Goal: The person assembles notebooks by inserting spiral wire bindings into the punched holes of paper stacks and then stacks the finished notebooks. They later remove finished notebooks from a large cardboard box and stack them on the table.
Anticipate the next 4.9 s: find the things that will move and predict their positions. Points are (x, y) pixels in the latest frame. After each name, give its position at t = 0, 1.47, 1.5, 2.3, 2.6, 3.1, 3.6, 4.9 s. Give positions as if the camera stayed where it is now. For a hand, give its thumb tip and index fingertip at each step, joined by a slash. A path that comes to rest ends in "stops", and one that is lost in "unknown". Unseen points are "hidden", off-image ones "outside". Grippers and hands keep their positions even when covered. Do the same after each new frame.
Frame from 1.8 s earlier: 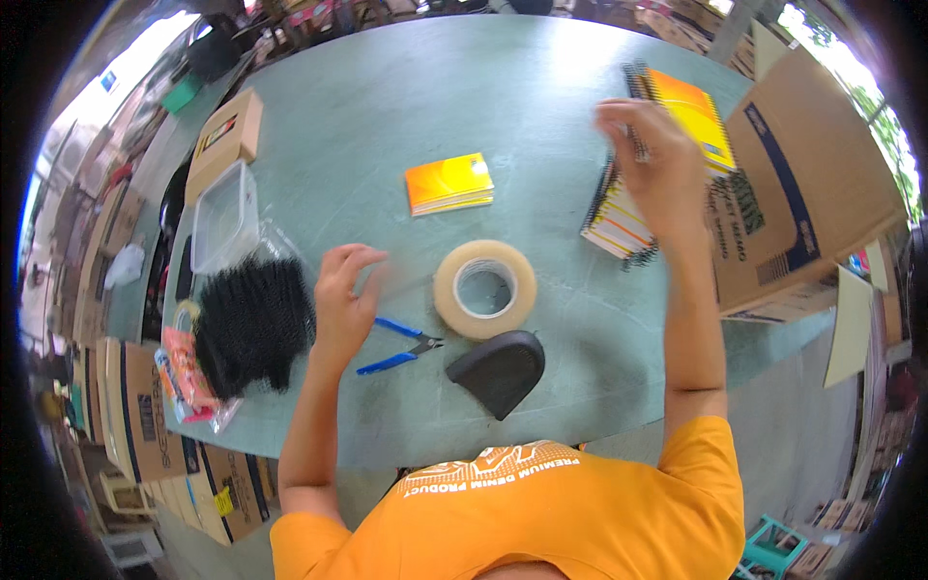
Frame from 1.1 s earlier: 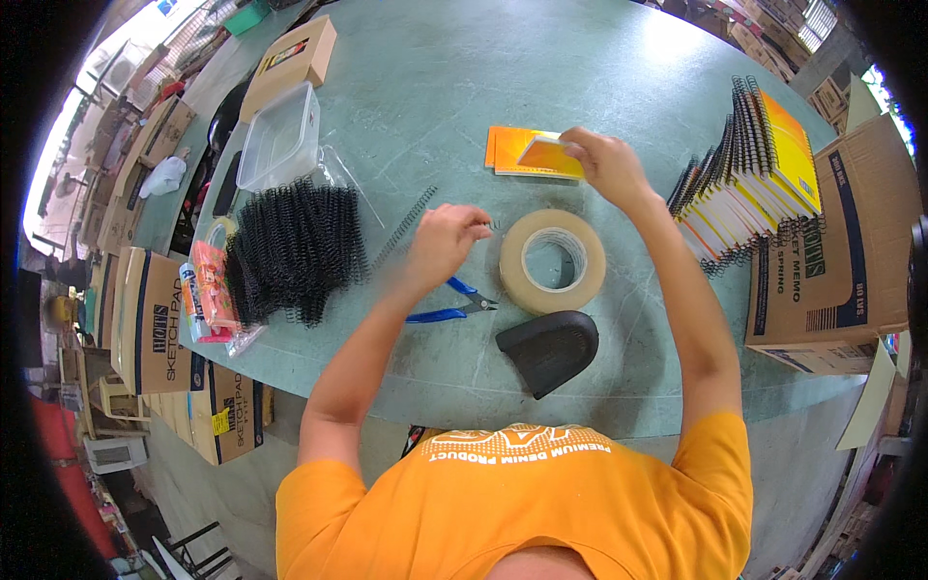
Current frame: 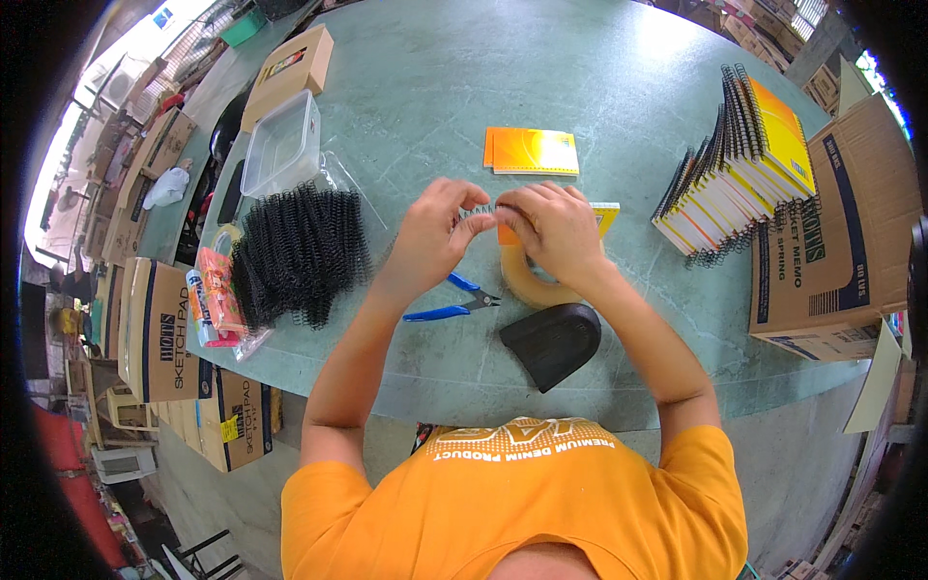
yellow-orange pocket notebook: (558, 222) (559, 219) (579, 228) (537, 227) (540, 227) (584, 224) (515, 214) (771, 118)
black spiral binding coil: (478, 210) (491, 189) (492, 190) (524, 217) (526, 217) (580, 217) (516, 201) (743, 110)
black rubber pad: (552, 344) (542, 262) (546, 242) (538, 358) stops
left hand: (482, 219)/(476, 210) (524, 253)/(547, 215) (517, 235)/(534, 192) (565, 380)/(585, 349) unknown
right hand: (509, 216)/(511, 207) (570, 241)/(562, 219) (569, 242)/(561, 221) (574, 233)/(564, 215) (578, 233)/(562, 220) (583, 232)/(576, 215) (587, 238)/(582, 239) (793, 119)/(793, 106)

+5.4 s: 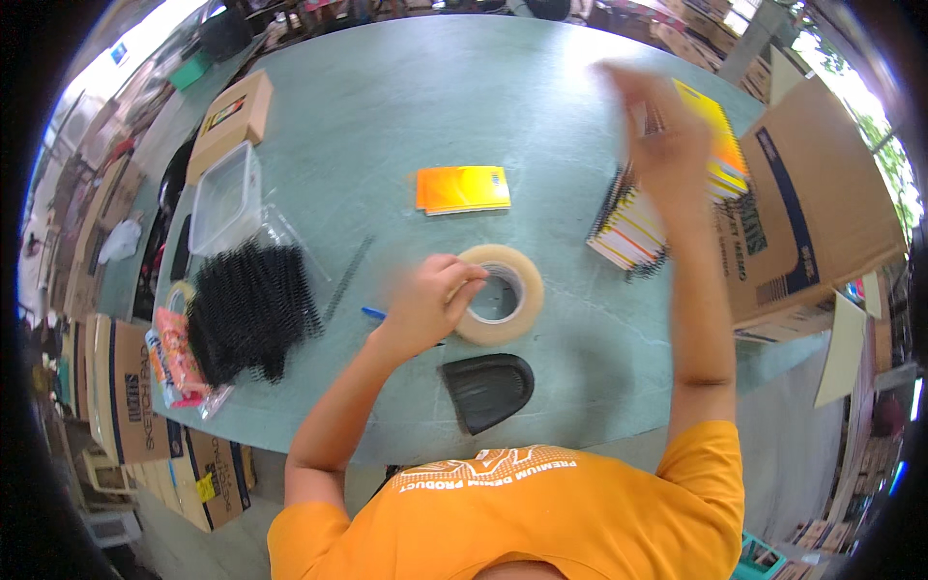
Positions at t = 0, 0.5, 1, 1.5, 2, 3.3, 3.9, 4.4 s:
yellow-orange pocket notebook: (465, 187) (475, 186) (484, 256) (485, 252) (522, 243) (502, 254) (518, 257) (484, 254)
black spiral binding coil: (348, 277) (367, 258) (411, 264) (400, 281) (428, 242) (441, 239) (461, 242) (476, 245)
black rubber pad: (487, 390) (487, 390) (487, 390) (487, 390) (487, 390) (470, 294) (489, 246) (513, 378)
left hand: (475, 288)/(478, 277) (382, 253)/(370, 244) (430, 266)/(430, 257) (436, 249)/(425, 242) (432, 277)/(424, 265) (441, 261)/(453, 225) (473, 245)/(485, 208) (515, 361)/(528, 342)
right hand: (613, 102)/(598, 75) (470, 210)/(463, 198) (479, 250)/(472, 237) (476, 267)/(456, 250) (447, 248)/(444, 235) (510, 263)/(506, 249) (510, 266)/(503, 250) (507, 265)/(498, 247)

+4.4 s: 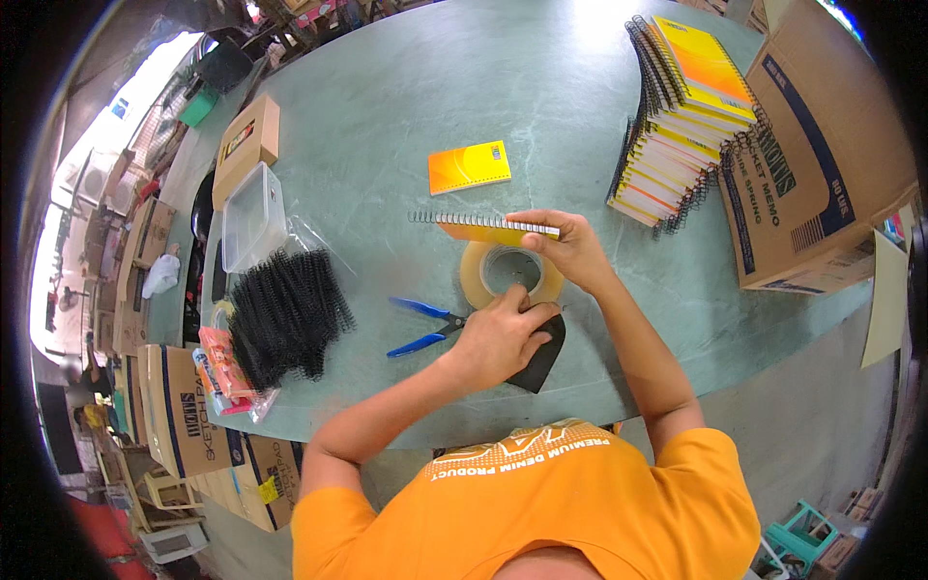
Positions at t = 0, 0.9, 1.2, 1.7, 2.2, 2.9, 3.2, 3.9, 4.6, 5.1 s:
yellow-orange pocket notebook: (496, 229) (503, 239) (481, 237) (670, 25) (704, 62) stops
yellow-orange pocket notebook: (468, 167) (468, 167) (468, 167) (468, 167) (468, 167) (468, 167) (481, 172) (481, 168) (481, 234) (482, 246)
black spiral binding coil: (480, 222) (473, 221) (481, 215) (651, 19) (673, 63) stops
black spiral binding coil: hidden hidden hidden hidden hidden hidden hidden (370, 260) (428, 282) (436, 247)
small bunch of black spiral coils: hidden hidden hidden hidden hidden hidden (340, 260) (348, 252) (355, 278) (355, 278)
black rubber pad: (536, 351) (515, 350) stops
left hand: (539, 334)/(551, 313) (545, 236)/(546, 217) (558, 243)/(557, 229) (480, 178)/(460, 142) (478, 233)/(472, 216) (363, 275)/(338, 266) (372, 272)/(351, 263) (387, 260)/(381, 255) (451, 273)/(447, 238) (449, 244)/(447, 239)
right hand: (519, 237)/(508, 221) (544, 241)/(540, 234) (549, 243)/(546, 228) (713, 119)/(701, 74) (653, 88)/(660, 72) (468, 189)/(467, 183) (475, 207)/(483, 186) (487, 186)/(485, 174) (491, 241)/(495, 224) (481, 240)/(469, 230)

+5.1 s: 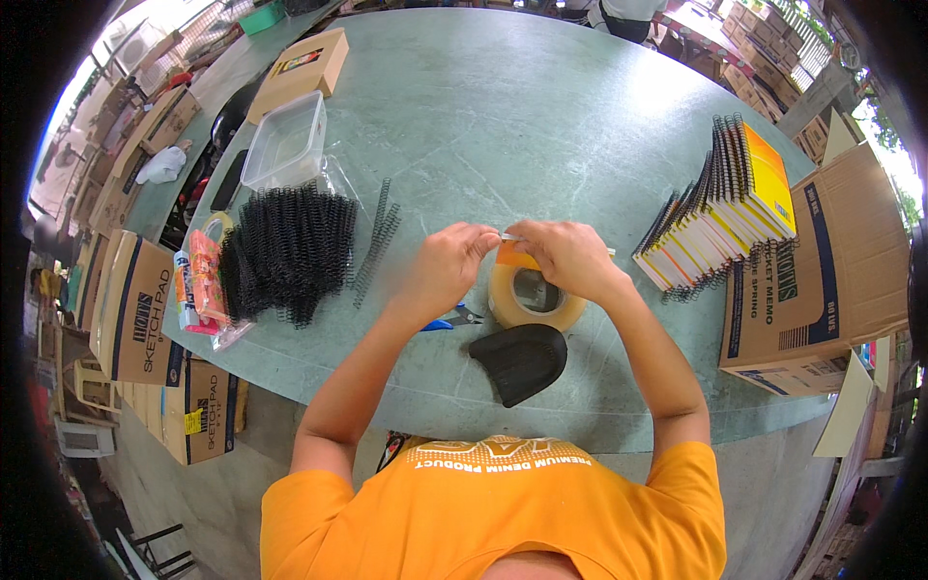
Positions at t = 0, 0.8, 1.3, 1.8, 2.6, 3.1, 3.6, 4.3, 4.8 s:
yellow-orange pocket notebook: (528, 254) (569, 258) (544, 262) (539, 254) (544, 242) (563, 253) (532, 244) (565, 258) (561, 261)
black spiral binding coil: (481, 239) (450, 239) (474, 256) (481, 221) (507, 206) (474, 209) (514, 225) (526, 244) (515, 234)
black rubber pad: (519, 361) (519, 361) (495, 301) (489, 263) (518, 272) (539, 264) (530, 355) (509, 355) (509, 355)
left hand: (497, 240)/(492, 235) (517, 300)/(522, 277) (473, 274)/(491, 243) (470, 255)/(487, 222) (500, 241)/(516, 206) (525, 249)/(546, 213) (533, 316)/(553, 291) (550, 259)/(546, 242) (550, 257)/(546, 240)
right hand: (522, 248)/(513, 236) (509, 245)/(509, 227) (564, 263)/(563, 246) (549, 257)/(548, 244) (542, 261)/(543, 241) (541, 264)/(536, 240) (544, 259)/(544, 238) (572, 265)/(571, 244) (572, 258)/(576, 241)

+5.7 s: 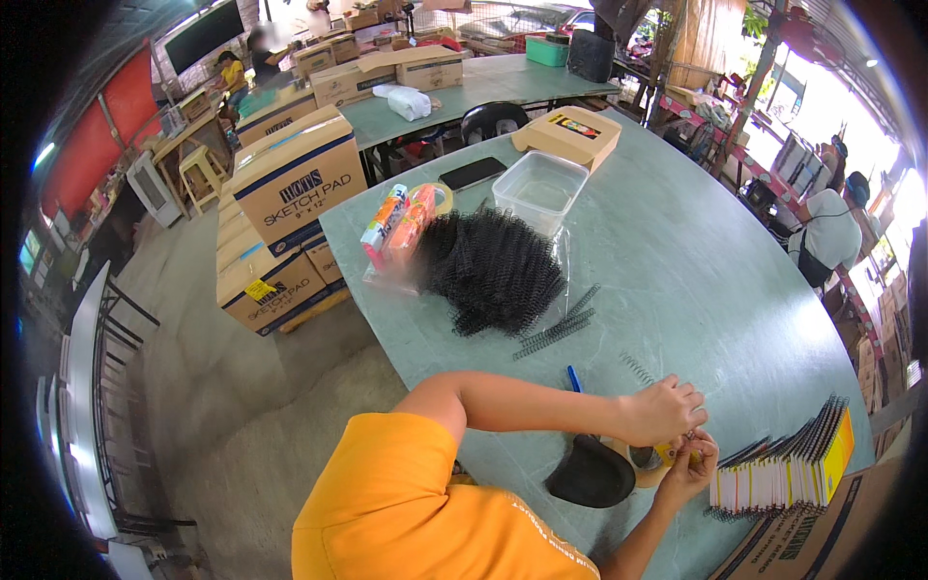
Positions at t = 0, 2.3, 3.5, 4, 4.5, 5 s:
yellow-orange pocket notebook: (667, 448) (651, 413) (836, 471) (814, 446) (810, 437) (814, 446)
black spiral binding coil: (651, 390) (662, 400) (834, 494) (815, 477) (811, 468) (812, 478)
stack of yellow spiral notebooks: (783, 471) (783, 471) (783, 471) (777, 463) (768, 459) (777, 465)
left hand: (675, 434)/(684, 420) (670, 458)/(679, 457) (811, 501)/(830, 469) (847, 395)/(829, 399) (816, 371)/(794, 384) (801, 397)/(785, 424)
right hand: (685, 439)/(690, 439) (658, 454)/(659, 455) (816, 541)/(821, 524) (854, 432)/(840, 424) (790, 510)/(776, 497) (794, 496)/(779, 469)

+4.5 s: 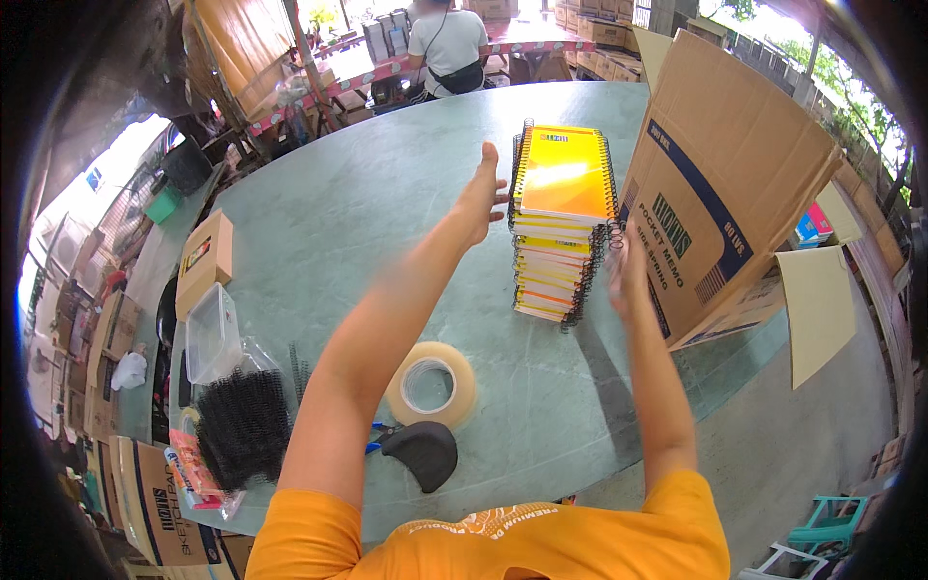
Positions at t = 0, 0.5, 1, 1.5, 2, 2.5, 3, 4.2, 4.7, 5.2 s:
yellow-orange pocket notebook: (563, 171) (573, 171) (609, 175) (596, 162) (474, 109) (442, 105) stops
black spiral binding coil: (606, 177) (622, 177) (656, 183) (652, 163) (546, 100) hidden hidden hidden hidden hidden
stack of yellow spiral notebooks: (558, 229) (563, 225) (580, 223) (565, 215) (470, 166) (448, 170) stops
large open cardboard box of notebooks: (725, 196) (725, 196) (725, 196) (725, 196) (725, 196) (725, 196) (725, 196) (725, 196) (708, 230) (723, 225)
left hand: (483, 145)/(498, 169) (504, 171)/(537, 192) (528, 196)/(567, 222) (423, 289)/(411, 271) (409, 298)/(397, 274) (407, 296)/(395, 272) (411, 275)/(402, 251) (681, 218)/(668, 192) (724, 238)/(706, 234) (757, 199)/(714, 225)
right hand: (635, 221)/(617, 225) (622, 210)/(583, 215) (615, 249)/(591, 244) (558, 308)/(568, 290) (495, 247)/(498, 220) (484, 263)/(506, 235) (581, 418)/(605, 398) (841, 314)/(833, 310) (816, 237)/(800, 242) (822, 260)/(807, 267)

